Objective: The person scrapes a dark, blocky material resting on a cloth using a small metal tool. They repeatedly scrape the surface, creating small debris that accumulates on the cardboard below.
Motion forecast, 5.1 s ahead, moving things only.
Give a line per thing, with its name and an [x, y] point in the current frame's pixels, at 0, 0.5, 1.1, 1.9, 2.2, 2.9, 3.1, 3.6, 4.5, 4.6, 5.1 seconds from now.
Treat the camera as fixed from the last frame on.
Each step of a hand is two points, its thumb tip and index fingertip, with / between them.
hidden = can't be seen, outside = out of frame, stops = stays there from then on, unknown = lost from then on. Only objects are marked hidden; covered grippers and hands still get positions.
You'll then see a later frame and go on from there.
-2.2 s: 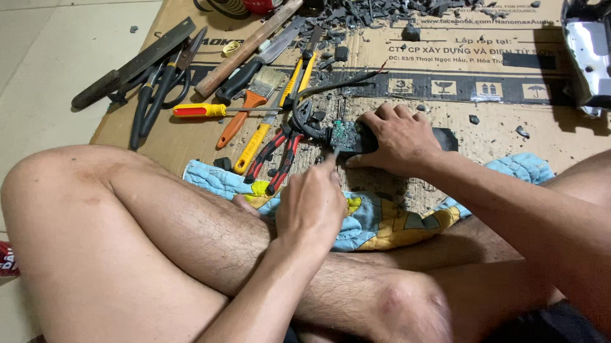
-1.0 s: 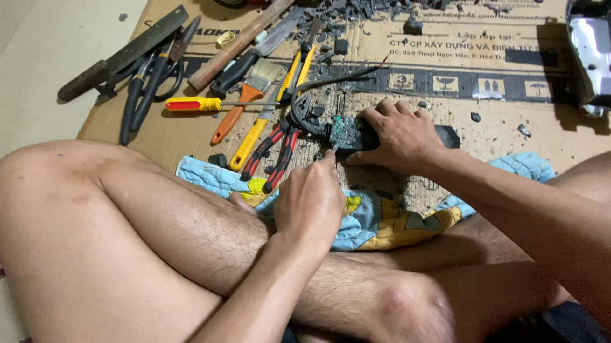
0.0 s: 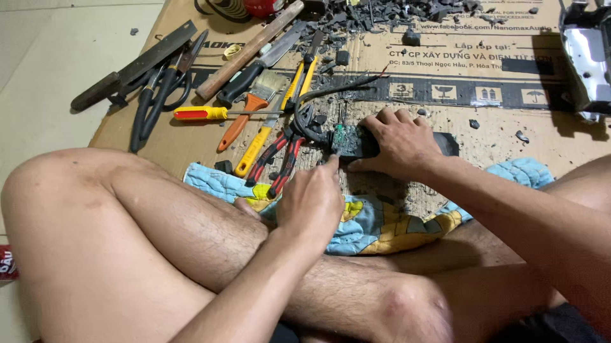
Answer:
orange-handled screwdriver: [334, 159] [333, 157] [328, 150] [328, 150] [331, 158] [326, 149] [326, 151] [331, 145] [325, 151] [315, 156] [332, 162]
left hand: [331, 188]/[338, 169] [337, 187]/[341, 168] [328, 167]/[332, 152] [329, 170]/[328, 156] [332, 168]/[335, 160] [329, 168]/[331, 155] [326, 164]/[329, 152] [328, 157]/[327, 150] [322, 161]/[325, 161] [318, 171]/[324, 162] [331, 170]/[338, 159]

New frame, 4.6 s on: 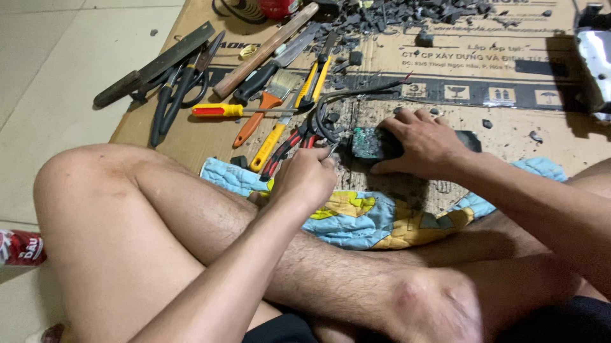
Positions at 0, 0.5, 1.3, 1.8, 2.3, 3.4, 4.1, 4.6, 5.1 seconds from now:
orange-handled screwdriver: [330, 152] [347, 157] [351, 154] [340, 147] [339, 150] [349, 154] [349, 155] [350, 153] [344, 166]
left hand: [334, 166]/[339, 157] [346, 165]/[352, 155] [358, 166]/[361, 154] [345, 160]/[345, 154] [340, 165]/[346, 152] [356, 166]/[366, 165] [349, 170]/[353, 157] [351, 171]/[356, 160] [343, 183]/[353, 178]
right hand: [371, 174]/[382, 129] [369, 174]/[382, 131] [371, 172]/[382, 128] [361, 170]/[383, 130] [359, 165]/[384, 129] [361, 167]/[385, 133] [365, 166]/[386, 129] [362, 164]/[385, 130] [363, 161]/[387, 128]

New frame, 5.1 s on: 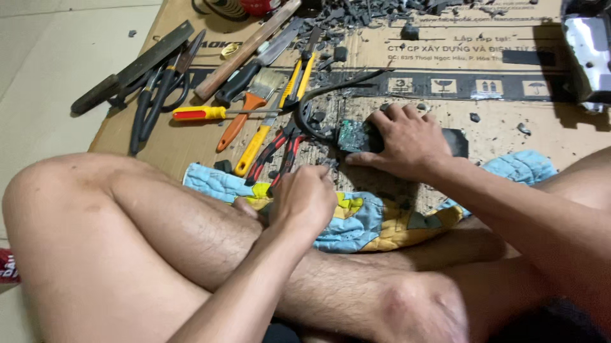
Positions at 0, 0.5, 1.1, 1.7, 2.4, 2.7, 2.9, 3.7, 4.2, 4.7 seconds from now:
orange-handled screwdriver: [327, 167] [335, 157] [333, 157] [338, 157] [336, 155] [335, 155] [334, 156] [341, 152] [346, 150] [335, 156]
left hand: [327, 184]/[337, 178] [329, 172]/[333, 161] [337, 172]/[341, 161] [331, 177]/[336, 162] [330, 174]/[334, 159] [330, 173]/[335, 161] [329, 175]/[336, 160] [353, 151]/[348, 146] [340, 155]/[354, 153] [334, 169]/[342, 158]
right hand: [348, 159]/[372, 124] [346, 159]/[371, 123] [345, 158]/[370, 123] [345, 157]/[371, 123] [345, 157]/[372, 121] [343, 159]/[371, 122] [343, 158]/[371, 123] [373, 144]/[388, 133] [348, 162]/[389, 145] [351, 171]/[381, 141]

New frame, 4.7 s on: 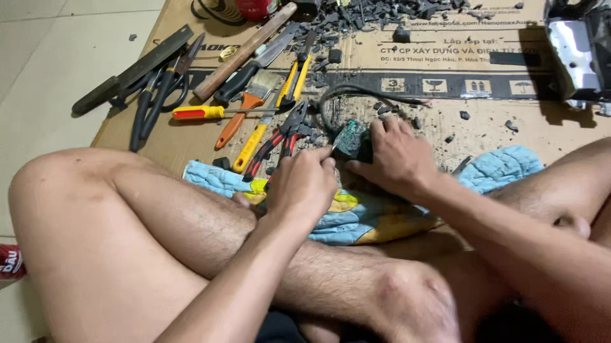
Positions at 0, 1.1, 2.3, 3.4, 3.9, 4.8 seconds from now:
black potted circuit block with cable: [364, 147] [366, 146] [371, 140] [379, 148] [379, 151] [378, 162]
orange-handled screwdriver: [330, 151] [329, 148] [302, 153] [298, 190] stops
long yellow-handled blade: [257, 136] [257, 136] [257, 136] [275, 153] [268, 156] [257, 154]
left hand: [329, 164]/[337, 154] [325, 174]/[332, 160] [303, 168]/[311, 172] [288, 145]/[297, 141] [325, 141]/[313, 145] [321, 155]/[298, 166]
right hand: [346, 168]/[376, 139] [350, 165]/[372, 133] [355, 157]/[377, 128] [356, 166]/[382, 136] [356, 169]/[382, 141] [363, 186]/[373, 148]

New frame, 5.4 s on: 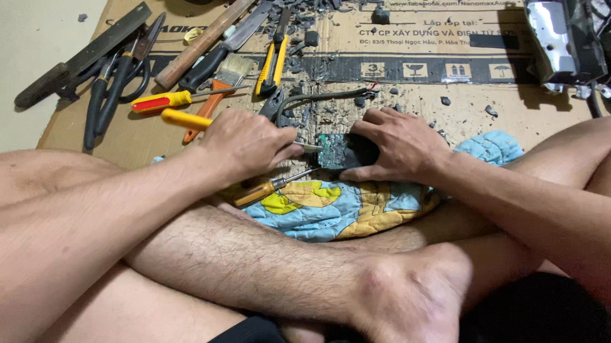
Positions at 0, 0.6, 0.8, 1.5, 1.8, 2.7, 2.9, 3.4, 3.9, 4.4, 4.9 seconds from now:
black potted circuit block with cable: [358, 152] [359, 150] [359, 150] [359, 150] [358, 150] [358, 151] [358, 140] [358, 133] stops
long yellow-handled blade: [229, 131] [231, 142] [231, 142] [229, 144] [230, 148] [228, 147] [226, 151] [219, 127] stops
left hand: [301, 141]/[278, 148] [301, 138]/[280, 146] [305, 130]/[279, 140] [298, 127]/[278, 137] [299, 132]/[280, 142] [288, 135]/[278, 142] [289, 134]/[290, 130] [297, 129]/[286, 133] [302, 133]/[291, 139] [300, 131]/[291, 137] [299, 136]/[290, 141]
right hand: [341, 177]/[354, 139] [342, 177]/[355, 136] [342, 175]/[354, 137] [342, 176]/[355, 136] [342, 176]/[355, 136] [346, 180]/[354, 138] [353, 167]/[344, 122] [327, 158]/[342, 113] stops

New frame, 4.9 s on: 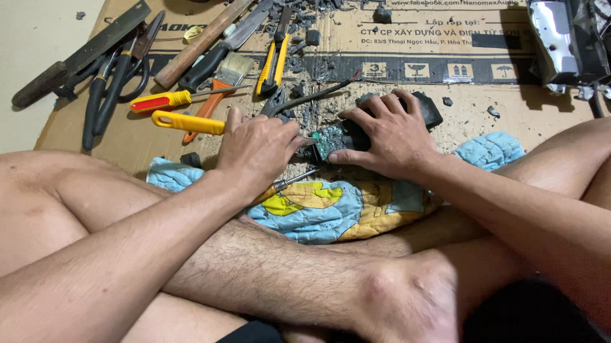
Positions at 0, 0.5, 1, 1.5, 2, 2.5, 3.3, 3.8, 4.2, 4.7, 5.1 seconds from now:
long yellow-handled blade: [223, 129] [223, 131] [225, 134] [224, 133] [229, 138] [226, 134] [226, 141] [223, 138] [227, 134] [226, 133] [220, 138]

